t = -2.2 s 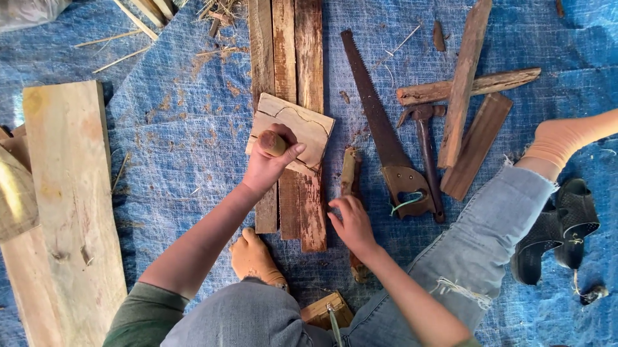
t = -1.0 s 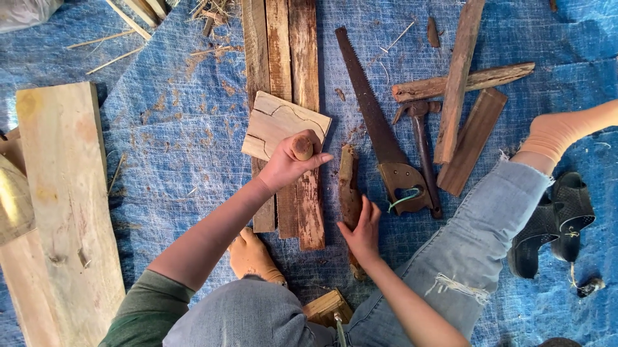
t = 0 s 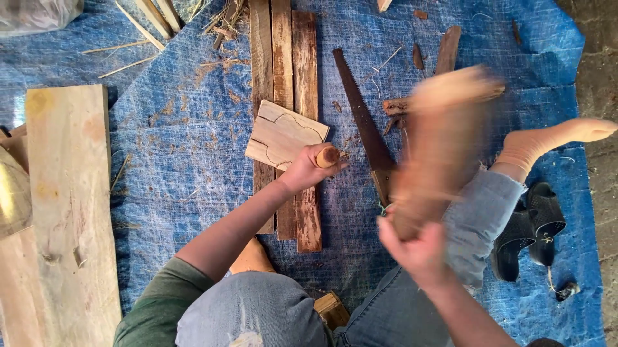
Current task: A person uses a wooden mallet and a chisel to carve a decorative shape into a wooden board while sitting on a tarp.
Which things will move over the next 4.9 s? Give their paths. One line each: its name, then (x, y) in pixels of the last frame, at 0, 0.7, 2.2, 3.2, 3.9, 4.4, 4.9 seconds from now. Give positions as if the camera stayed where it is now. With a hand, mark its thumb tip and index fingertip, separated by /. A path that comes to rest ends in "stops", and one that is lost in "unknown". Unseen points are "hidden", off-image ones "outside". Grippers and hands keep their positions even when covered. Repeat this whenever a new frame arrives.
wooden-handled chisel: (321, 160) (319, 163) (283, 152) (316, 166) (310, 166) (292, 159) (259, 173)
rough log mallet: (436, 159) (404, 143) (335, 190) (347, 172) (524, 135) (381, 150) (330, 188)
left hand: (345, 168)/(336, 166) (343, 173)/(334, 165) (309, 147)/(299, 150) (332, 170)/(329, 169) (330, 169)/(321, 168) (315, 160)/(305, 160) (244, 151)/(250, 161)
right hand: (383, 224)/(389, 216) (389, 216)/(418, 177) (328, 217)/(348, 198) (366, 220)/(377, 183) (426, 214)/(471, 174) (363, 206)/(390, 179) (330, 214)/(346, 195)

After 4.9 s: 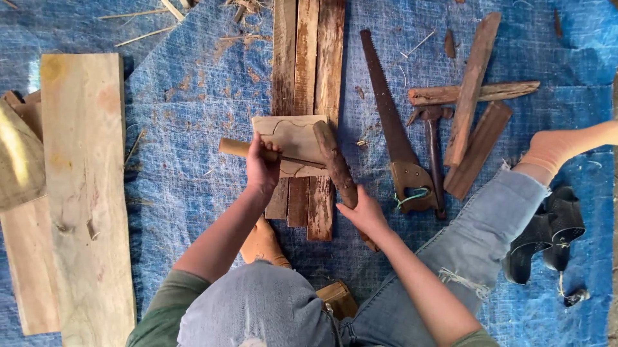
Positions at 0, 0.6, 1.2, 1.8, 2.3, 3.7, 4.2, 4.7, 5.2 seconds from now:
wooden-handled chisel: (268, 154) (282, 126) (334, 141) (339, 147) (322, 138) (272, 130) (274, 131) (277, 132) (289, 133)
rough log mallet: (342, 177) (363, 169) (377, 151) (377, 151) (377, 151) (377, 151) (377, 151) (381, 153) (386, 154)
small square board with traced outline: (292, 145) (292, 145) (288, 128) (312, 128) (312, 122) stops
left hand: (255, 130)/(260, 141) (301, 138)/(293, 127) (276, 138)/(256, 115) (287, 144)/(276, 122) (283, 137)/(278, 115) (297, 121)/(284, 129) (299, 123)/(286, 132) (305, 125)/(292, 131) (312, 126)/(302, 130)
right hand: (338, 204)/(356, 185) (351, 198)/(370, 183) (320, 146)/(323, 139) (327, 151)/(328, 143) (313, 146)/(313, 135) (335, 158)/(350, 149) (335, 159)/(351, 150) (381, 178)/(402, 158) (389, 180)/(396, 171)

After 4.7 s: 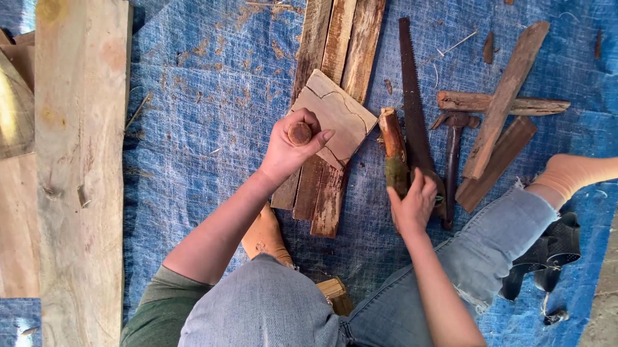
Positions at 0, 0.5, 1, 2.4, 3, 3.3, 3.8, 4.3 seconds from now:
wooden-handled chisel: (299, 135) (311, 136) (321, 135) (333, 139) (326, 133) (314, 140) (253, 147) (297, 127)
rough log mallet: (396, 166) (404, 170) (355, 159) (368, 152) (407, 123) (360, 143) stops
left hand: (332, 133)/(317, 137) (338, 133)/(327, 136) (341, 145)/(336, 142) (356, 149)/(347, 139) (351, 145)/(341, 135) (337, 151)/(329, 146) (269, 135)/(257, 144) (329, 133)/(316, 133)
right hand: (387, 188)/(412, 171) (398, 193)/(406, 184) (397, 209)/(412, 169) (393, 205)/(420, 171) (392, 196)/(432, 165) (362, 182)/(380, 167) (357, 179)/(381, 160) (357, 177)/(380, 159)

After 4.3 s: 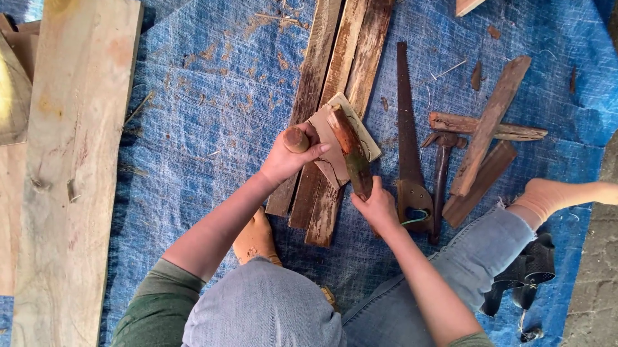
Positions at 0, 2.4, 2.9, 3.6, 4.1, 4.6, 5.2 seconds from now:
wooden-handled chisel: (298, 143) (345, 146) (344, 144) (342, 142) (346, 144) (344, 142) (341, 142)
rough log mallet: (354, 158) outside outside (377, 164) (390, 160) (397, 141) (460, 120)
left hand: (328, 150)/(315, 150) (358, 153)/(359, 147) (362, 154)/(355, 146) (362, 155)/(356, 147) (352, 156)/(356, 147) (359, 155)/(354, 145) (358, 157)/(354, 147)
right hand: (349, 196)/(371, 180) (544, 247)/(574, 237) (527, 234)/(571, 213) (427, 217)/(448, 195) (407, 231)/(424, 197) (400, 225)/(429, 191) (408, 209)/(433, 189)

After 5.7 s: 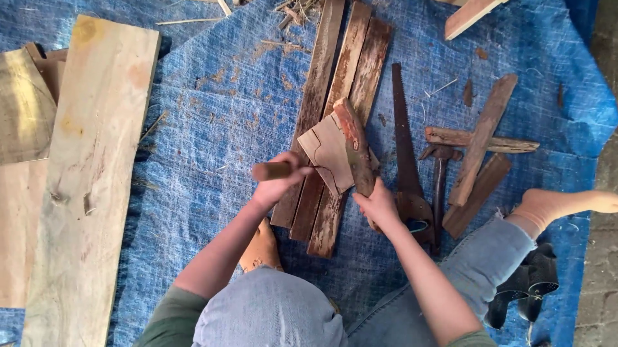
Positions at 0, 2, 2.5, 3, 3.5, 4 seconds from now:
wooden-handled chisel: (287, 170) (325, 145) (335, 159) (334, 164) (308, 155) (244, 152)
rough log mallet: (357, 154) (364, 167) (378, 172) (377, 154) (359, 180) (348, 177)
left hand: (311, 171)/(302, 173) (340, 153)/(341, 149) (349, 165)/(345, 156) (348, 170)/(342, 161) (330, 161)/(320, 149) (244, 131)/(240, 142)
right hand: (357, 194)/(377, 181) (395, 232)/(406, 199) (415, 237)/(428, 203) (393, 225)/(417, 193) (358, 219)/(368, 210) (349, 218)/(368, 201)

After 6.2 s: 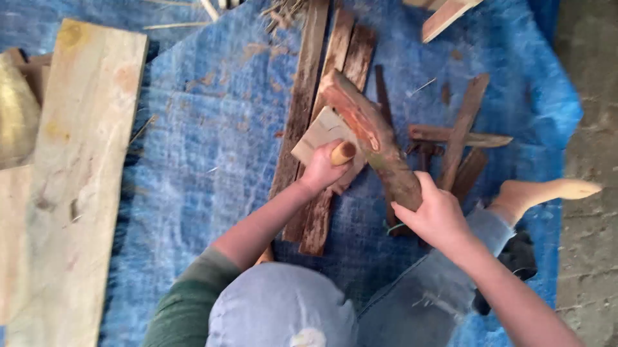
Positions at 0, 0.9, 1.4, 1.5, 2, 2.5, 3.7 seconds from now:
wooden-handled chisel: (337, 157) (308, 147) (239, 166) (235, 170) (252, 159) (268, 151) (320, 158)
rough log mallet: (376, 143) (350, 173) (336, 171) (337, 172) (338, 171) (338, 171) (562, 206)
left hand: (359, 161)/(350, 151) (327, 154)/(322, 151) (218, 147)/(226, 160) (206, 152)/(216, 164) (263, 147)/(261, 157) (279, 133)/(278, 145) (333, 158)/(330, 155)
right hand: (389, 210)/(413, 179) (356, 213)/(365, 201) (342, 213)/(354, 199) (342, 213)/(354, 200) (341, 213)/(355, 198) (342, 213)/(354, 199) (451, 201)/(501, 195)

